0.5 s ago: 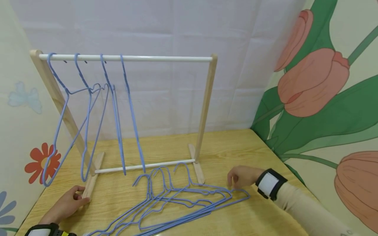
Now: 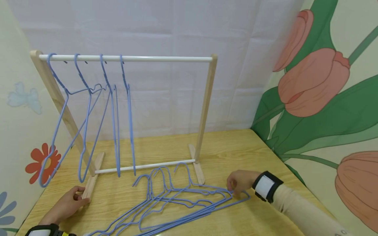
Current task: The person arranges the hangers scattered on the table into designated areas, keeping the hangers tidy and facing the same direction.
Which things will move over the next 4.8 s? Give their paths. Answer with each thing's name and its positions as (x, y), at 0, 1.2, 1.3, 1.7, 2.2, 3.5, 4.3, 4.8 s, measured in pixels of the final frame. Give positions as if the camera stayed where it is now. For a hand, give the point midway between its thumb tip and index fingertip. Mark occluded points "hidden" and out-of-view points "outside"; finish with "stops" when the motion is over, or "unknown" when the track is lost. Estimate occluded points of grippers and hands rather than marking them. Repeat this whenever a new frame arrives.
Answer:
right hand: (241, 195) (243, 193) (243, 192) (241, 197) (246, 200) (243, 199) (244, 195) (229, 186)

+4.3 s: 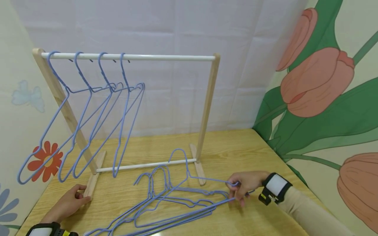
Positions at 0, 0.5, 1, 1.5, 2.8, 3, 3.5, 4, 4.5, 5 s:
blue wire hanger: (191, 191) (190, 191) (191, 194) (190, 194) (191, 155) (192, 152) (186, 149) (184, 141) (183, 140) (191, 135)
right hand: (246, 196) (231, 186) (232, 189) (239, 188) (235, 172) (233, 173) (226, 171) (222, 167) (220, 169) (218, 167)

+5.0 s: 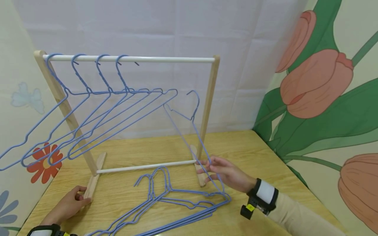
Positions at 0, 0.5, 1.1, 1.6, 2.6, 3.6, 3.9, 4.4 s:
blue wire hanger: (191, 136) (195, 127) (196, 118) (187, 112) (164, 104) (157, 108) (152, 109) (141, 119)
right hand: (218, 168) (213, 159) (209, 150) (201, 143) (175, 135) (164, 139) (168, 136) unknown

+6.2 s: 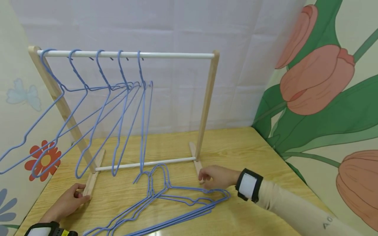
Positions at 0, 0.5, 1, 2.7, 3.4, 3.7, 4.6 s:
right hand: (209, 185) (216, 190) (221, 192) (220, 190) (215, 187) (216, 185) (216, 183)

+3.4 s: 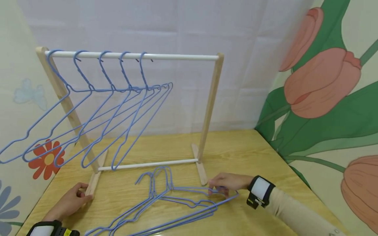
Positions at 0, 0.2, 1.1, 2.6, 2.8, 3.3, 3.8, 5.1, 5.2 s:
blue wire hanger: (175, 200) (174, 200) (169, 196) (171, 200) (171, 200) (174, 197) (176, 184) (186, 151) (187, 149)
right hand: (217, 189) (218, 187) (219, 185) (223, 198) (224, 199) (227, 198) (227, 192) (222, 180) (221, 179)

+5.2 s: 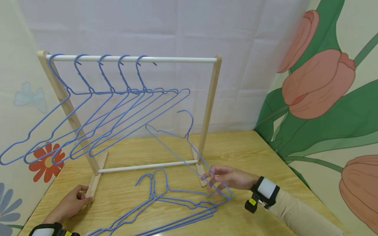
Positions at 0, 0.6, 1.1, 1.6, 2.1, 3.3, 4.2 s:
blue wire hanger: (187, 150) (196, 144) (201, 136) (203, 126) (201, 118) (184, 114) (165, 113)
right hand: (221, 179) (217, 172) (215, 168) (212, 159) (208, 151) (187, 142) (162, 141)

